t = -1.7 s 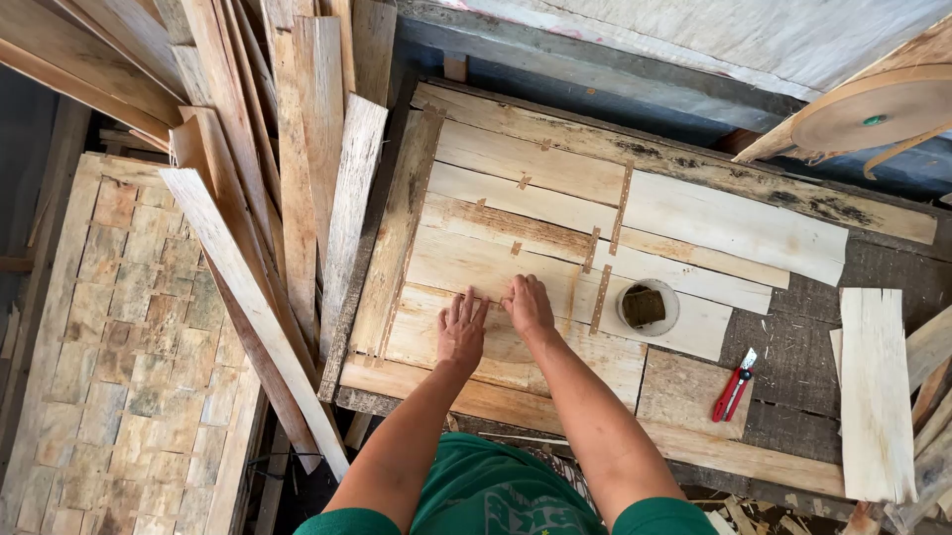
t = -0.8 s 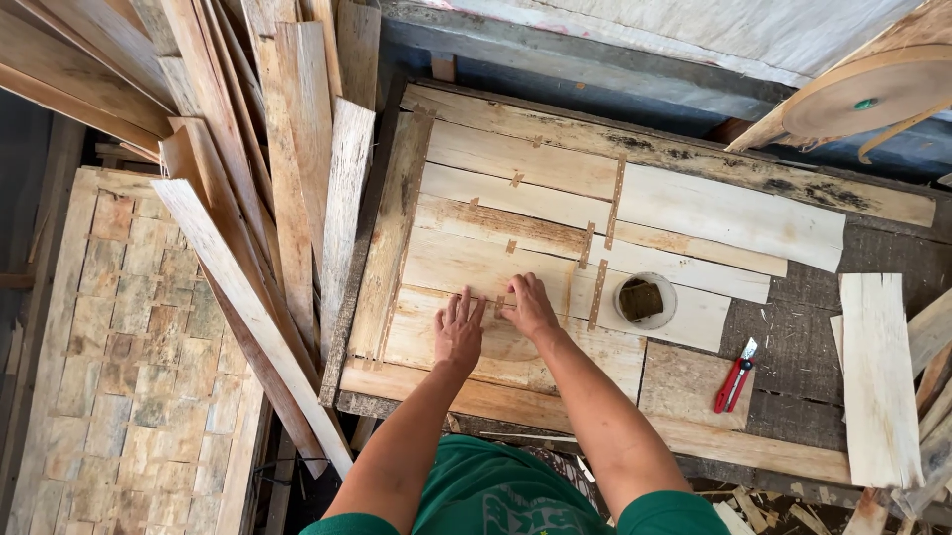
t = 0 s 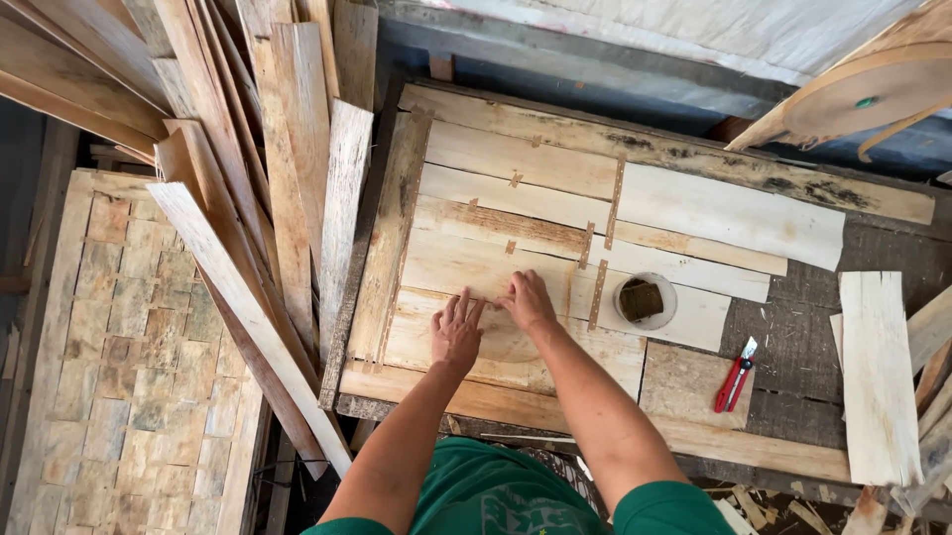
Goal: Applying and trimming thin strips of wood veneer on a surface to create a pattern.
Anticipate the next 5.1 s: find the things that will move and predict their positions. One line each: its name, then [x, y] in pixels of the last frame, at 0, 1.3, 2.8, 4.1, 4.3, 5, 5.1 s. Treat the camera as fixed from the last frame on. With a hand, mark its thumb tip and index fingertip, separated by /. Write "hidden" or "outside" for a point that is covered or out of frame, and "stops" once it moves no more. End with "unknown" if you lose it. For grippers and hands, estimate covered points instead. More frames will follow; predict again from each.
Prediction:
long brown tape strip: [524, 358] [565, 319] [488, 341] [492, 327] stops
left hand: [480, 333]/[481, 298] [566, 322]/[559, 311] [579, 335]/[572, 338] [623, 323]/[613, 325] [628, 316]/[618, 318] [631, 303]/[616, 309] [626, 301]/[616, 310]
right hand: [495, 302]/[511, 290] [560, 336]/[577, 323] [587, 344]/[589, 336] [650, 311]/[663, 298] [652, 309]/[663, 298] [636, 306]/[665, 293] [636, 301]/[662, 292]

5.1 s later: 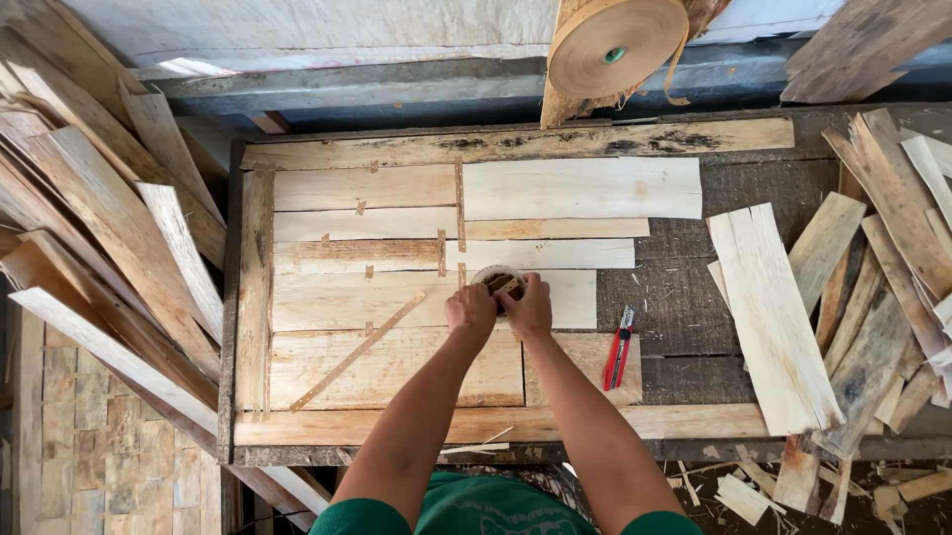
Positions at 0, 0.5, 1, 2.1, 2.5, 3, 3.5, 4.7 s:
short brown tape piece: [504, 287] [501, 289] [481, 288] [396, 391] [370, 391] [357, 402] stops
left hand: [487, 296]/[483, 306] [490, 295]/[482, 305] [467, 303]/[462, 308] [388, 402]/[385, 405] [357, 406]/[356, 412] [351, 414]/[346, 419] [346, 416]/[339, 427] [349, 403]/[342, 391]
right hand: [496, 294]/[523, 280] [497, 289]/[522, 276] [510, 273]/[522, 275] [403, 399]/[413, 391] [397, 396]/[412, 391] [363, 390]/[377, 386] [362, 405]/[377, 387] [356, 413]/[356, 391]

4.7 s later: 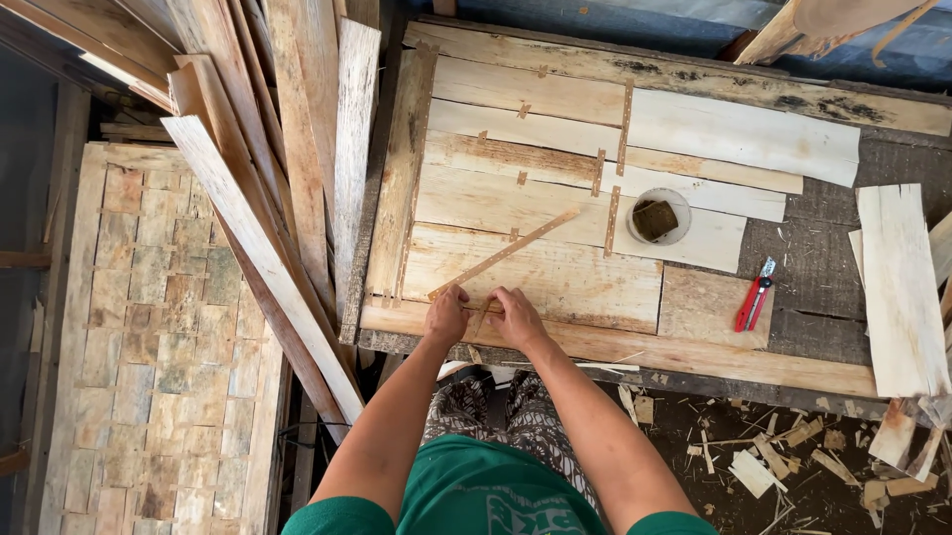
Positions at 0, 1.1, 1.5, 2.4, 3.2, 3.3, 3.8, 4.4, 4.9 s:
left hand: [469, 313]/[463, 300] [472, 312]/[464, 301] [471, 310]/[463, 299] [467, 320]/[457, 323] [474, 336]/[456, 336] [472, 336]/[461, 337] [474, 337]/[477, 339] [483, 337]/[481, 341] [484, 317]/[469, 327]

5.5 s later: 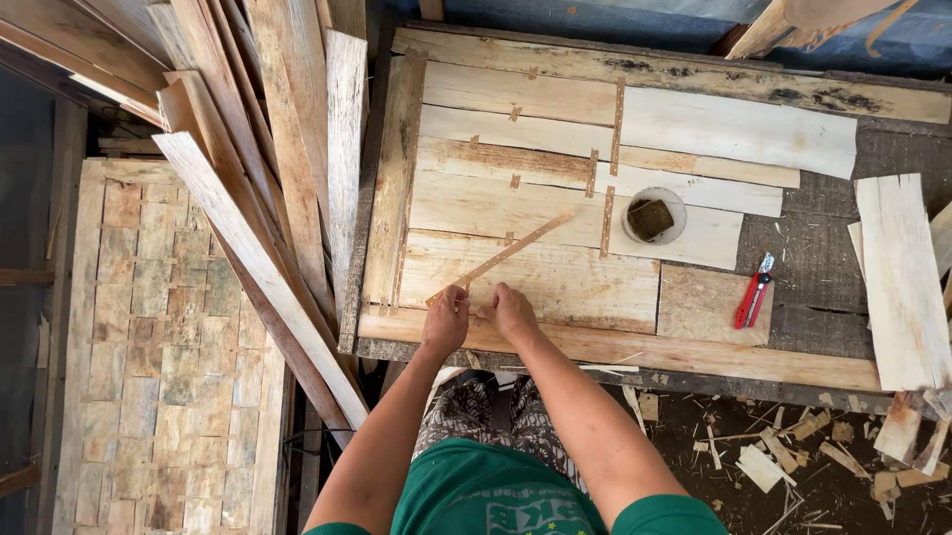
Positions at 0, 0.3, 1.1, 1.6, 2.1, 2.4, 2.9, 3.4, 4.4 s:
short brown tape piece: [479, 308] [482, 294] [644, 256] [626, 218] [623, 215] [625, 215] [640, 230] [578, 314] [572, 317]
left hand: [466, 301]/[462, 296] [471, 298]/[468, 299] [570, 278]/[555, 263] [591, 287]/[582, 260] [586, 287]/[579, 258] [585, 285]/[581, 254] [568, 311]/[564, 277] [564, 320]/[558, 278] [556, 319]/[559, 282]
right hand: [475, 314]/[497, 304] [492, 302]/[496, 296] [634, 256]/[635, 258] [633, 216]/[638, 218] [621, 214]/[640, 214] [624, 212]/[641, 210] [646, 230]/[652, 238] [587, 313]/[597, 314] [578, 325]/[591, 320]

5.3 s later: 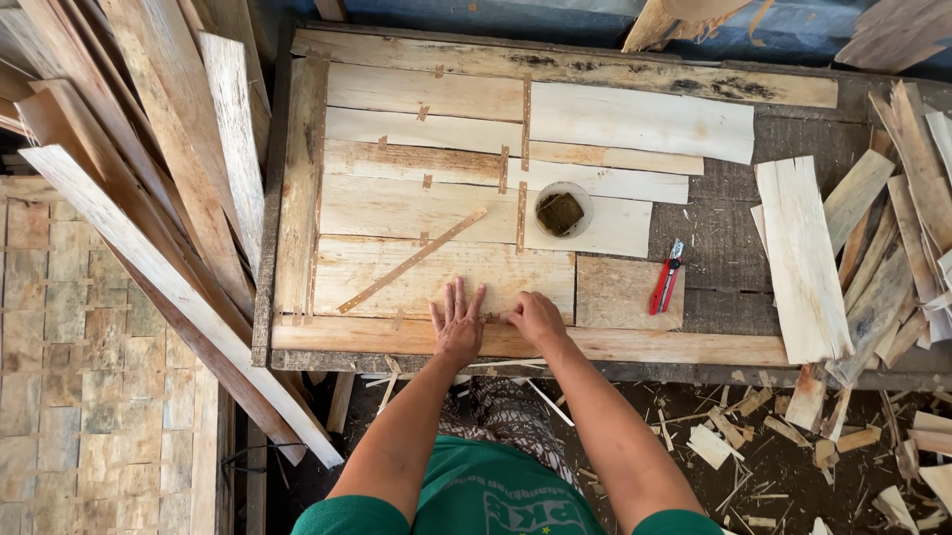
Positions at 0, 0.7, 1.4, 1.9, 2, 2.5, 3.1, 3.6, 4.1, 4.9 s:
left hand: [480, 320]/[482, 282] [479, 319]/[481, 282] [482, 319]/[482, 284] [492, 329]/[482, 282] [492, 329]/[481, 283] [491, 334]/[482, 283] [487, 334]/[480, 283] [487, 335]/[480, 285] [484, 337]/[478, 287] [492, 340]/[485, 290]
right hand: [502, 317]/[522, 316] [495, 320]/[522, 308] [496, 328]/[520, 307] [499, 330]/[520, 300] [499, 329]/[520, 301] [499, 315]/[523, 309] [502, 321]/[523, 315] [499, 334]/[521, 312] [493, 331]/[519, 315] [531, 314]/[533, 312]

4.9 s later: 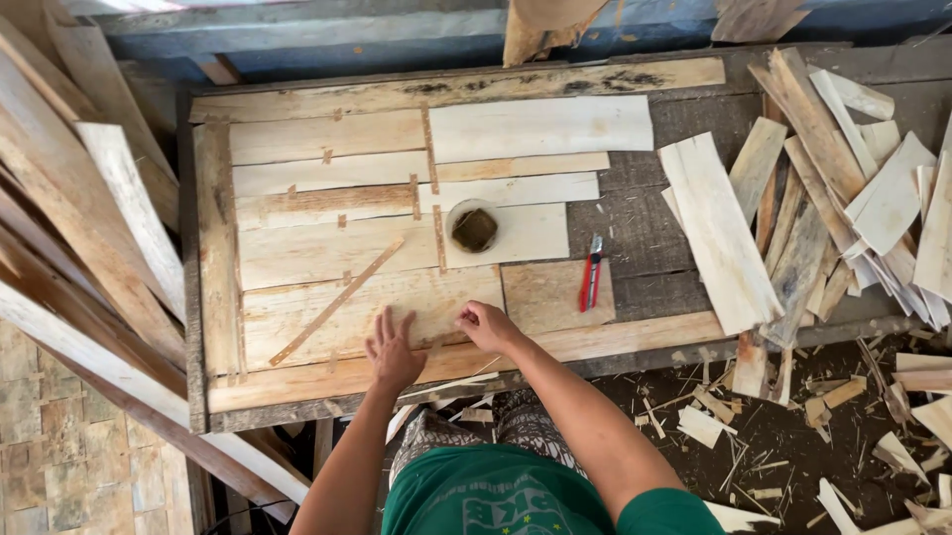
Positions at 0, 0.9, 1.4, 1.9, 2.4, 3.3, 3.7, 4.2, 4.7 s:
red utility knife: [591, 275] [596, 262] [603, 262] [603, 262] [601, 262] [601, 259] [541, 284] [517, 288] [505, 287]
left hand: [427, 355]/[413, 309] [504, 313]/[499, 295] [497, 307]/[498, 292] [499, 311]/[498, 292] [498, 309]/[497, 291] [497, 308]/[495, 291] [493, 305]/[491, 291] [461, 290]/[457, 283] [411, 285]/[400, 264]
right hand: [460, 323]/[464, 321] [590, 274]/[608, 259] [597, 275]/[610, 263] [596, 274]/[609, 262] [596, 273]/[607, 260] [596, 272]/[609, 260] [545, 301]/[550, 279] [522, 302]/[530, 285] [504, 275]/[506, 268]

